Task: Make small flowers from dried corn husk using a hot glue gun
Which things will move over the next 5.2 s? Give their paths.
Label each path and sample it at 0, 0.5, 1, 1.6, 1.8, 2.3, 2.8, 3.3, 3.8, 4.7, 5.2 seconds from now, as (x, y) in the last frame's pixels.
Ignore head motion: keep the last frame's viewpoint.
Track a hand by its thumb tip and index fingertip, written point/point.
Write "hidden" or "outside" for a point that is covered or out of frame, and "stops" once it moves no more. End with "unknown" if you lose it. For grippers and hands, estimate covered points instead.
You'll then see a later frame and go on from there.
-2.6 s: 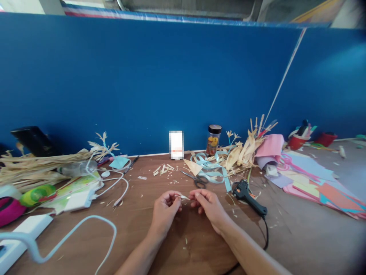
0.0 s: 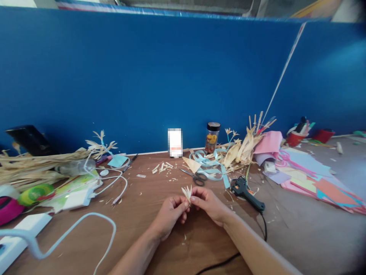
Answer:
left hand: (190, 201)/(189, 210) (191, 202)/(190, 210) (190, 200)/(193, 207) (191, 207)/(195, 205) (189, 201)/(193, 199) (191, 203)/(190, 205) (192, 202)/(193, 205) (193, 205)/(192, 203) (189, 200)/(187, 207) stops

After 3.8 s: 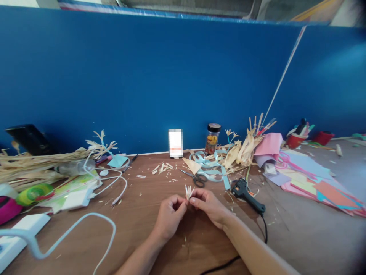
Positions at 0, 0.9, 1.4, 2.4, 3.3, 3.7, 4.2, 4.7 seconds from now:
small corn husk flower: (189, 192) (191, 195) (191, 196) (189, 197) (189, 197) (193, 197) (195, 188) (198, 191)
left hand: (189, 201)/(188, 209) (189, 201)/(190, 206) (190, 202)/(190, 209) (188, 205)/(193, 204) (189, 204)/(189, 209) (190, 204)/(187, 210) (183, 196)/(183, 198) (183, 197)/(183, 199)
right hand: (191, 200)/(190, 201) (190, 200)/(189, 199) (190, 201)/(191, 202) (188, 205)/(188, 199) (189, 204)/(190, 201) (188, 205)/(188, 202) (196, 196)/(197, 187) (199, 193)/(197, 190)

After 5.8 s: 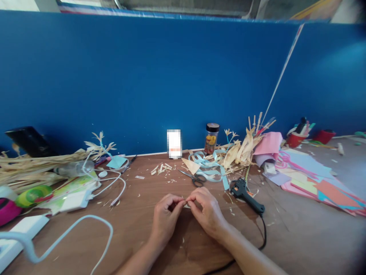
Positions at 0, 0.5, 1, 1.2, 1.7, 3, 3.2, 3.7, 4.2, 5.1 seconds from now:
left hand: (183, 201)/(186, 203) (176, 196)/(178, 192) (164, 192)/(163, 183) (164, 192)/(162, 183) (163, 191)/(163, 183) (158, 191)/(161, 183) (152, 209)/(159, 198) (181, 260)/(181, 238) (169, 249)/(174, 248) (173, 250)/(182, 246)
right hand: (193, 201)/(189, 203) (201, 193)/(197, 196) (205, 186)/(204, 195) (204, 187)/(202, 189) (202, 188)/(200, 185) (212, 181)/(208, 183) (217, 196)/(213, 199) (218, 223)/(194, 228) (221, 241)/(195, 242) (227, 246)/(199, 240)

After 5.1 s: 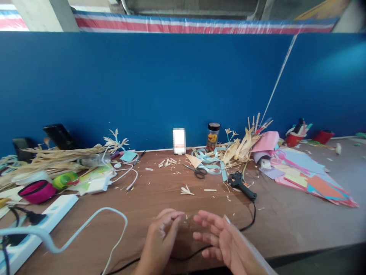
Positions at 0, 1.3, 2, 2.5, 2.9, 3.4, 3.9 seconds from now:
small corn husk flower: (186, 191) (186, 191) (186, 182) (186, 182) (186, 182) (187, 178) (186, 181)
left hand: (180, 218)/(186, 217) (176, 199)/(178, 198) (186, 185)/(186, 178) (184, 185)/(186, 184) (184, 186)/(187, 184) (183, 185)/(184, 178) (183, 185)/(183, 177)
right hand: (221, 213)/(200, 212) (196, 198)/(196, 195) (193, 184)/(192, 185) (191, 184)/(190, 185) (192, 184)/(189, 186) (192, 182)/(190, 185) (191, 185)/(188, 186)

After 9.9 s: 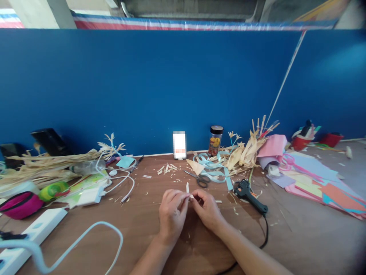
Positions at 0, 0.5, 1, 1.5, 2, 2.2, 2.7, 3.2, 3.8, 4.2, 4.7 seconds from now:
left hand: (187, 198)/(191, 196) (186, 198)/(191, 194) (187, 198)/(190, 194) (185, 198)/(188, 191) (187, 199)/(190, 194) (187, 200)/(191, 195) (189, 200)/(193, 196) (179, 193)/(176, 181) (185, 193)/(188, 199) (187, 194)/(189, 196) (188, 195)/(189, 198)

